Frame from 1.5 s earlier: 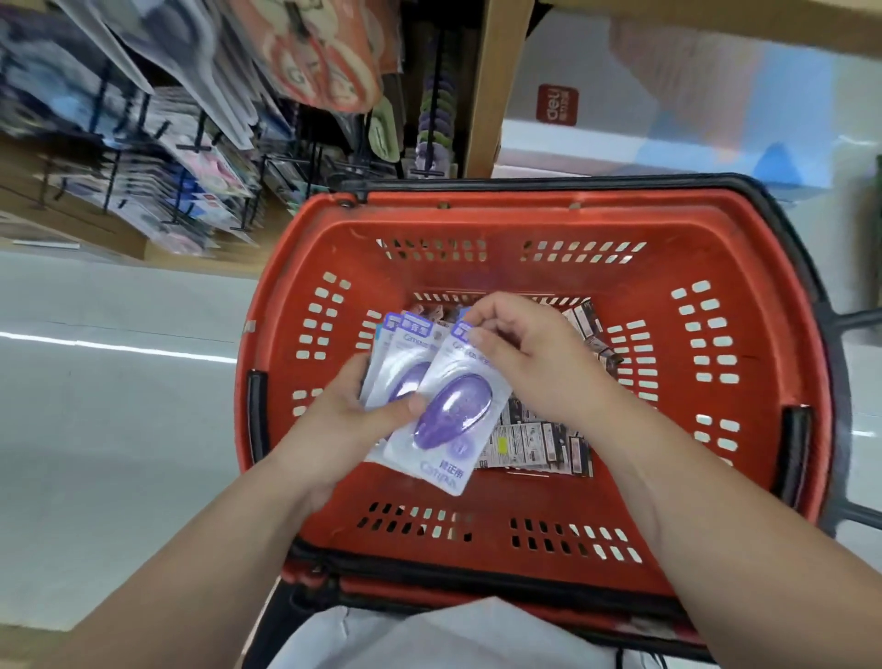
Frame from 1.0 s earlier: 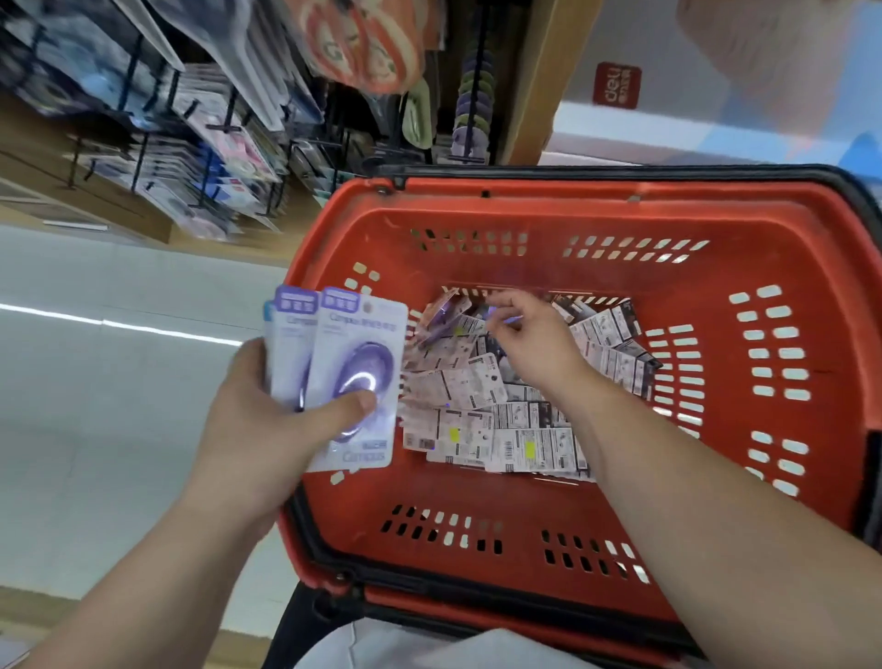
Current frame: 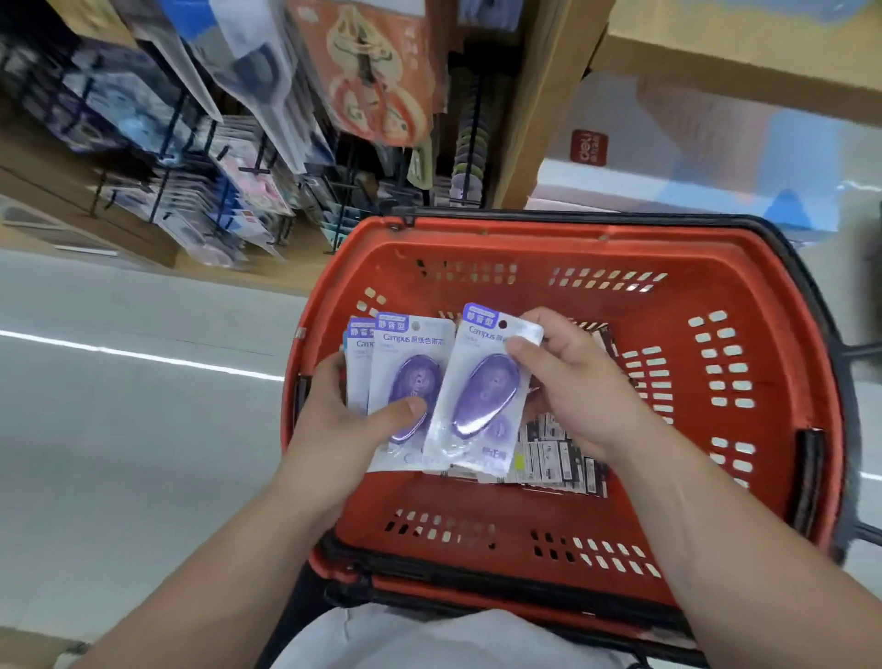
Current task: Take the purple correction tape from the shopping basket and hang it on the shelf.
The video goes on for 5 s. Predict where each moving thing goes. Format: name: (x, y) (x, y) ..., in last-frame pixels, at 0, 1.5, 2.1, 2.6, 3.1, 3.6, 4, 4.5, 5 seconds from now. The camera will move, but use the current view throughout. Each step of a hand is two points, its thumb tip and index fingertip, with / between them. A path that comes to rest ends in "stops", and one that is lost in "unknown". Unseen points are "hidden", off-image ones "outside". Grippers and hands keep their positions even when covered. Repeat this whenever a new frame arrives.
purple Campus correction tape pack: (409, 393) (262, 354) (268, 354) outside outside outside hidden outside outside
purple Campus correction tape pack: (484, 392) (327, 369) (357, 390) outside outside outside hidden outside outside
purple Campus correction tape pack: hidden (437, 333) (490, 343) outside hidden hidden hidden hidden hidden
left hand: (420, 411)/(384, 358) (332, 399)/(294, 346) (358, 398)/(288, 334) outside outside outside unknown
right hand: (508, 342)/(507, 351) (450, 333)/(455, 333) (517, 312)/(494, 311) outside outside unknown

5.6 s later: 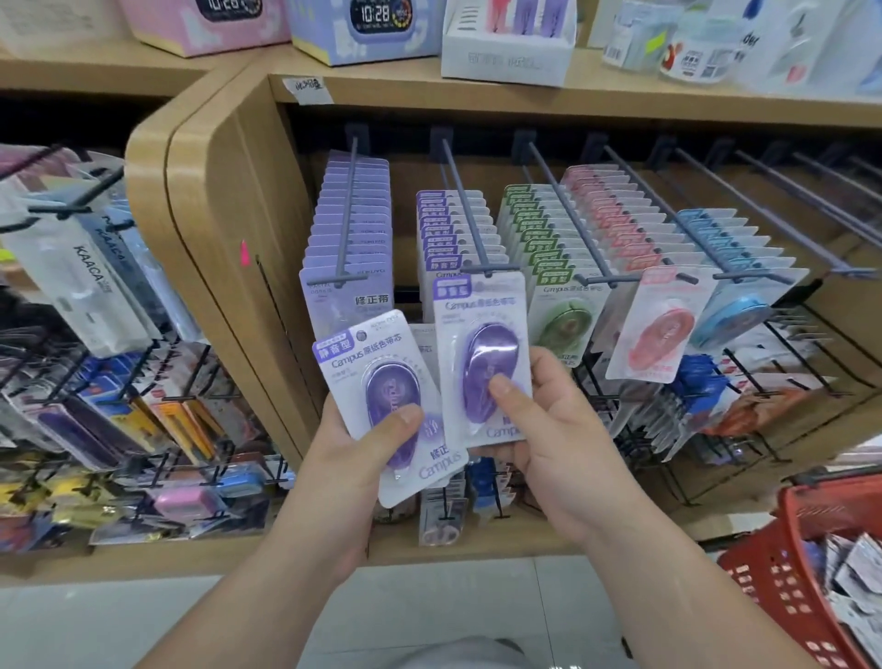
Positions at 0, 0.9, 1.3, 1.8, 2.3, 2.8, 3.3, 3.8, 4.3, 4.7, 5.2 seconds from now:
purple Campus correction tape pack: (390, 407) (365, 412) (363, 412) (405, 418) (458, 410) (479, 335) (472, 336) (464, 313) (464, 313) hidden hidden
purple Campus correction tape pack: (485, 359) (477, 337) (465, 307) (462, 306) (462, 306) hidden hidden hidden hidden hidden hidden
purple Campus correction tape pack: hidden (405, 353) (403, 353) (393, 384) (383, 415) (375, 415) (371, 416) (374, 413) (424, 415) (476, 364) (476, 335)
purple Campus correction tape pack: hidden hidden hidden hidden hidden hidden hidden hidden (366, 367) (387, 408) (381, 401)
left hand: (417, 415)/(407, 366) (392, 425)/(373, 376) (389, 423)/(372, 374) (454, 440)/(403, 380) (406, 403)/(399, 365) (379, 394)/(370, 360) (375, 397)/(368, 363) (378, 395)/(367, 362) (400, 382)/(392, 356) (375, 387)/(367, 353) (369, 381)/(359, 347)
right hand: (485, 378)/(483, 366) (479, 349)/(477, 349) (464, 326)/(462, 339) (429, 397)/(434, 403) (466, 379)/(448, 369) (483, 310)/(475, 298) (479, 313)/(475, 323) (478, 356)/(500, 347) (427, 440)/(429, 411) (481, 384)/(474, 360) (479, 347)/(469, 334)

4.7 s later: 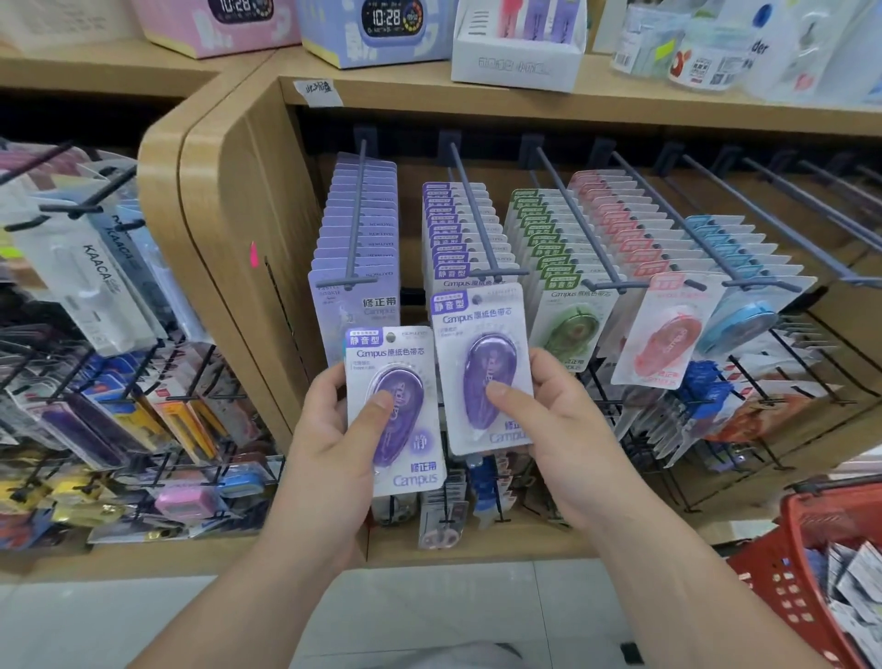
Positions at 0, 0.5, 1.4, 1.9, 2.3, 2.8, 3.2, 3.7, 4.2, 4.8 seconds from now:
purple Campus correction tape pack: (484, 368) (483, 339) (475, 301) (475, 301) (475, 301) (475, 301) hidden hidden hidden hidden
purple Campus correction tape pack: (394, 411) (388, 404) (425, 413) (450, 412) (463, 409) (510, 392) (482, 354) (477, 347) (479, 323) (477, 322)
blue Campus correction tape pack: hidden hidden (370, 368) (405, 380) (510, 388) (546, 439) (567, 393) (572, 385) (666, 383) (785, 352)
left hand: (382, 390)/(375, 356) (377, 384)/(367, 350) (420, 399)/(388, 358) (459, 416)/(445, 363) (459, 402)/(469, 362) (508, 388)/(504, 366) (468, 351)/(484, 339) (460, 342)/(474, 333) (464, 325)/(478, 348) (470, 335)/(480, 354)
right hand: (488, 388)/(481, 364) (486, 351)/(477, 338) (443, 414)/(451, 399) (446, 424)/(472, 376) (511, 402)/(479, 390) (536, 406)/(518, 386) (579, 385)/(567, 373) (587, 377)/(578, 368) (682, 383)/(676, 365) (801, 352)/(803, 332)

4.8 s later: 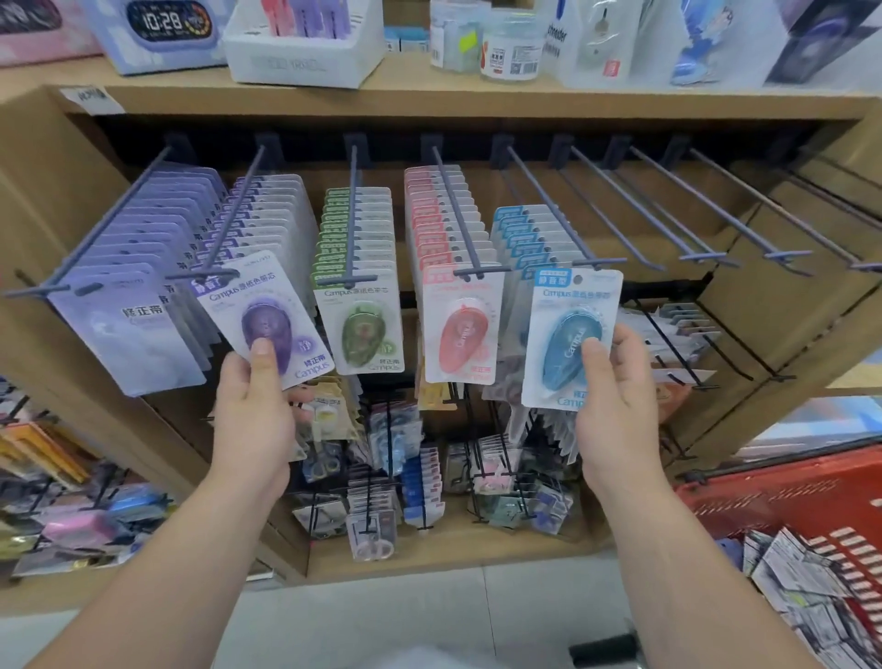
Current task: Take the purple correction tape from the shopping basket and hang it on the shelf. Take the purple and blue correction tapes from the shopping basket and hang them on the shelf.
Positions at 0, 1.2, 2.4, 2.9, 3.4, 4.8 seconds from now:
blue Campus correction tape pack: (571, 339) (544, 315) hidden hidden hidden hidden
left hand: (254, 339)/(276, 358) (249, 332)/(267, 356) (753, 581)/(711, 543) (721, 574)/(674, 516) (709, 580)/(662, 523) (753, 585)/(740, 568)
right hand: (587, 338)/(581, 318) (563, 321)/(553, 322) outside (830, 639)/(833, 640) (731, 586)/(696, 573) (751, 611)/(724, 580)

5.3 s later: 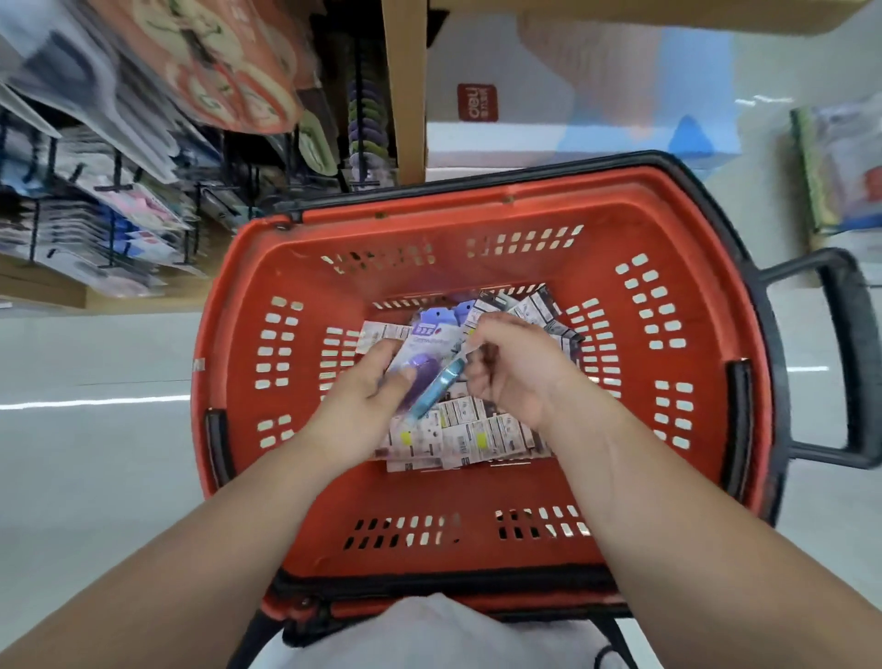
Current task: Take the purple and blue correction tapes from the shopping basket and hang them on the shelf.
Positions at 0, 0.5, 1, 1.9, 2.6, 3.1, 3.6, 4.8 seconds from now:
purple Campus correction tape pack: (420, 361) (331, 354) (263, 360) (389, 362) (335, 367) hidden hidden hidden
blue Campus correction tape pack: (441, 383) (362, 376) (305, 381) hidden hidden hidden hidden hidden
blue Campus correction tape pack: hidden (409, 433) (394, 427) (429, 392) (374, 389) (397, 368) (351, 332) (359, 316)
long lilac correction tape pack: hidden hidden hidden hidden (510, 336) (456, 361) (386, 372) (399, 368)
left hand: (421, 368)/(412, 347) (371, 395)/(350, 366) (318, 398)/(288, 351) (429, 399)/(413, 367) (384, 392)/(357, 374) (413, 362)/(390, 345) (403, 362)/(372, 345) (419, 356)/(399, 337)
right hand: (468, 351)/(484, 339) (452, 368)/(453, 363) (432, 400)/(418, 400) (442, 352)/(448, 368) (511, 346)/(521, 353) (456, 328)/(455, 344) (487, 335)/(485, 331) (451, 348)/(446, 352)

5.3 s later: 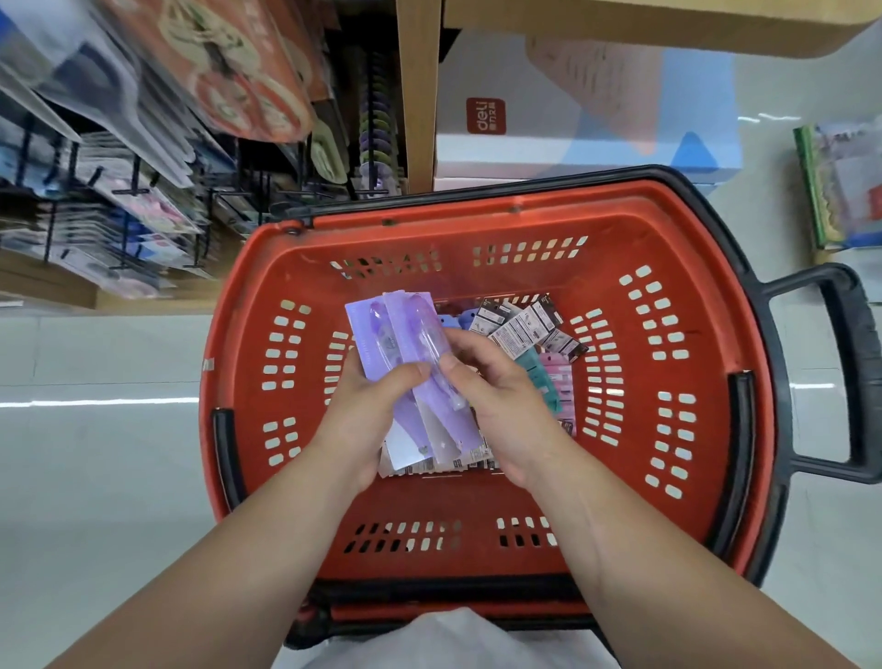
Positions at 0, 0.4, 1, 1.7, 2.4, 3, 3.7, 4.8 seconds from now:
long lilac correction tape pack: (382, 372) (340, 365) (339, 365) outside hidden hidden hidden hidden
long lilac correction tape pack: (436, 375) (391, 374) (395, 376) (161, 415) hidden hidden hidden hidden
long lilac correction tape pack: hidden hidden (518, 330) (280, 425) hidden hidden hidden hidden
left hand: (431, 372)/(426, 342) (386, 367)/(366, 341) (384, 370)/(367, 341) (138, 418)/(107, 367) unknown
right hand: (439, 355)/(430, 335) (499, 334)/(514, 343) (529, 309)/(514, 338) (351, 369)/(321, 353) unknown

